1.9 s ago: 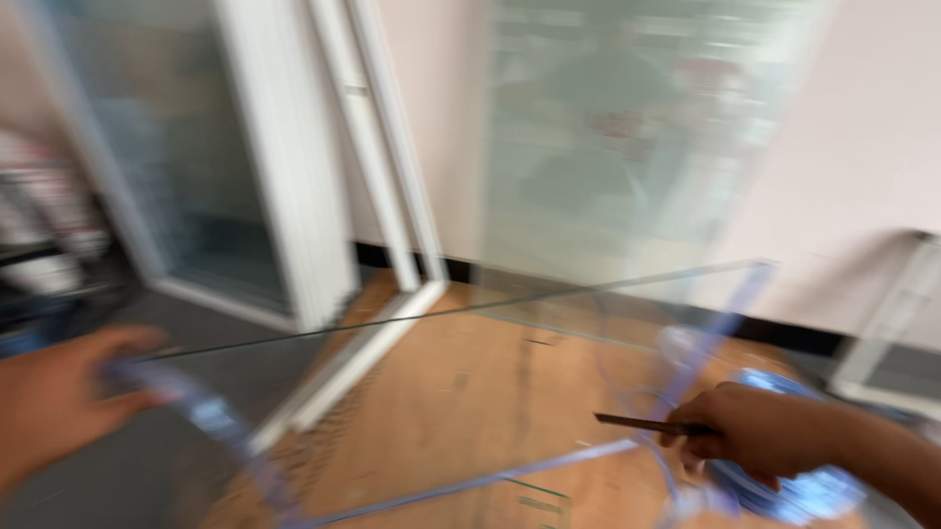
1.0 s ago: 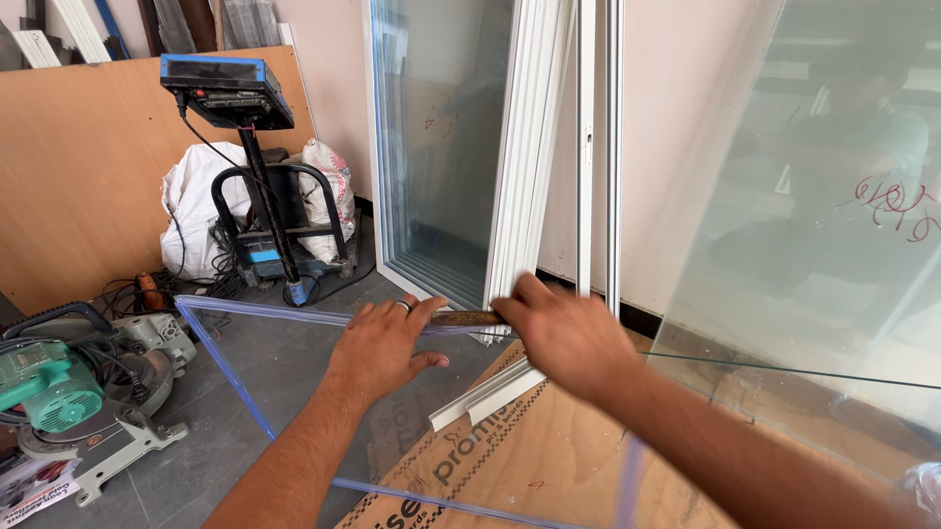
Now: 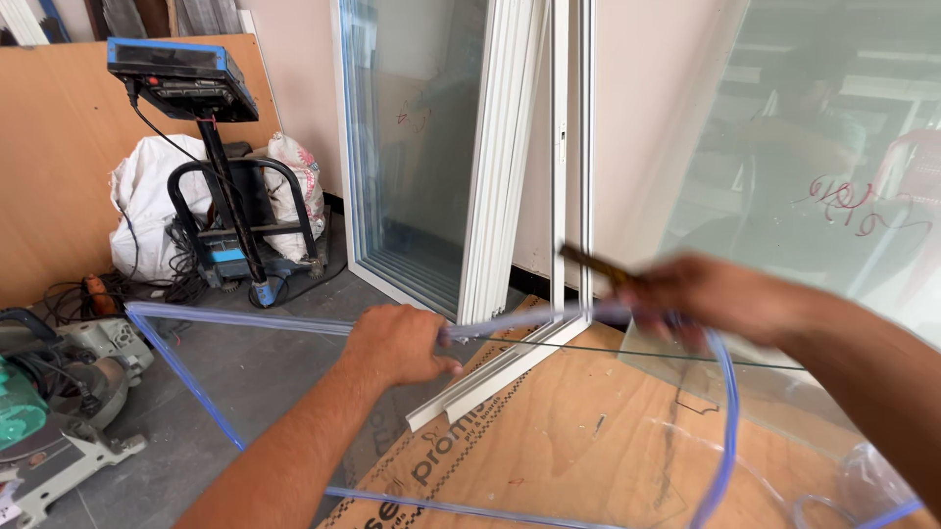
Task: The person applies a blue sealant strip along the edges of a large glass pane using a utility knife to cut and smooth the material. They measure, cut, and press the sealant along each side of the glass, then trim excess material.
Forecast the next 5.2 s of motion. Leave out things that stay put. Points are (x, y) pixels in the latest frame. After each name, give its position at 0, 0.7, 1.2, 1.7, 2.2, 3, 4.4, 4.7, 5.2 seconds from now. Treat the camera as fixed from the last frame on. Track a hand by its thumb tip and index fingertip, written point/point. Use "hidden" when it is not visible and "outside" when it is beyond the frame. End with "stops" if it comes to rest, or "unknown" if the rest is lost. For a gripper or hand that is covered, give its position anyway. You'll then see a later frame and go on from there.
large clear glass pane: (493, 433) (551, 415) (588, 420) (598, 406) (620, 415) (623, 425) (622, 437) (624, 427) (615, 427)
blue sealant strip: (507, 322) (572, 329) (613, 299) (635, 308) (671, 314) (721, 311) (682, 334) (662, 324) (626, 327)
utility knife: (606, 270) (650, 320) (711, 249) (747, 285) (796, 292) (851, 278) (922, 295) (908, 311) (884, 321)
left hand: (457, 373)/(436, 342) (514, 355)/(505, 295) (579, 369)/(549, 311) (610, 361)/(577, 314) (627, 353)/(598, 304) (668, 364)/(643, 321) (578, 373)/(559, 316) (585, 364)/(565, 312) (520, 364)/(494, 300)
right hand: (622, 294)/(609, 312) (670, 340)/(672, 362) (713, 263)/(710, 269) (738, 296)/(735, 301) (805, 313)/(813, 334) (845, 296)/(840, 295) (927, 311)/(919, 316) (916, 324)/(907, 329) (890, 335)/(883, 337)

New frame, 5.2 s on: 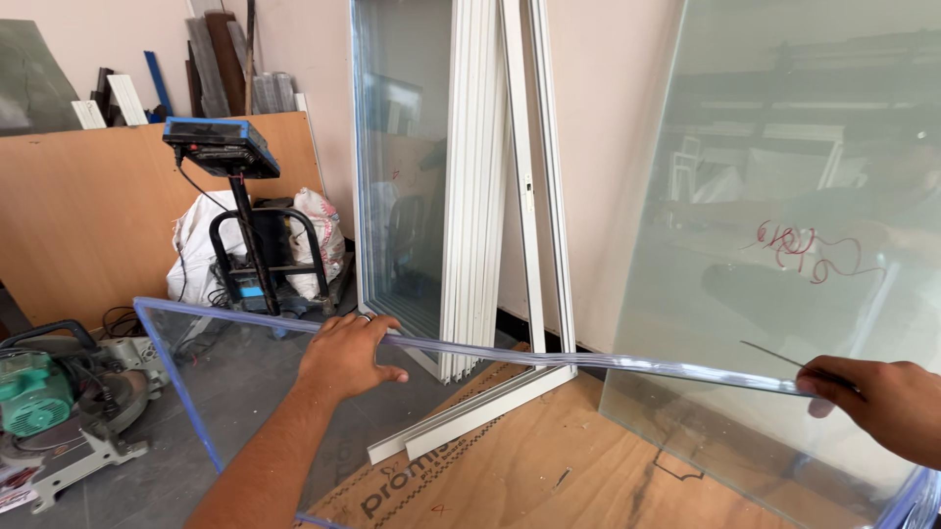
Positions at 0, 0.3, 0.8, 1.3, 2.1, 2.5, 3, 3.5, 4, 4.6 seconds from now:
large clear glass pane: (500, 456) (496, 450) (473, 450) (484, 454) (513, 437) (530, 437) (549, 444) (610, 424) (658, 434) (601, 454)
blue sealant strip: (522, 357) (520, 349) (633, 359) (670, 355) (710, 385) (732, 368) (762, 375) (810, 376) (810, 385) (850, 381)
utility knife: (806, 367) (800, 361) (809, 365) (809, 315) outside outside outside outside outside outside
left hand: (409, 383)/(396, 324) (409, 376)/(399, 319) (593, 400)/(587, 346) (645, 415)/(619, 362) (685, 418)/(663, 369) (697, 422)/(660, 379) (740, 429)/(717, 370) (798, 425)/(763, 373) (806, 433)/(774, 376) (843, 449)/(811, 383)
right hand: (808, 381)/(810, 386) (806, 376)/(809, 377) (813, 371)/(808, 375) (812, 324)/(811, 342) outside/(938, 448) (924, 350)/(931, 354) outside outside/(938, 375) outside/(930, 391) outside

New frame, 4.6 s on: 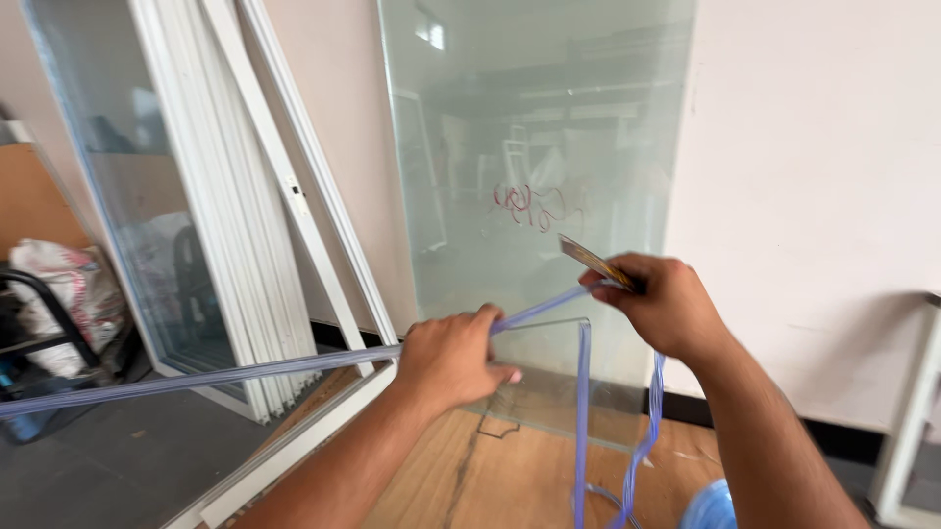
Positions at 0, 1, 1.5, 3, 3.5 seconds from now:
large clear glass pane: (287, 463) (304, 444) (325, 421) (337, 418) (335, 424)
blue sealant strip: (515, 317) (439, 342) (442, 336) stops
utility knife: (600, 264) (614, 295) (610, 299) (588, 323) (576, 305)
left hand: (514, 381)/(493, 327) (569, 364)/(548, 320) (564, 335)/(550, 305) (571, 324)/(557, 310) (575, 326)/(562, 311)
right hand: (596, 293)/(592, 283) (615, 309)/(594, 307) (611, 309)/(593, 305) (603, 361)/(608, 329) (598, 346)/(596, 325)

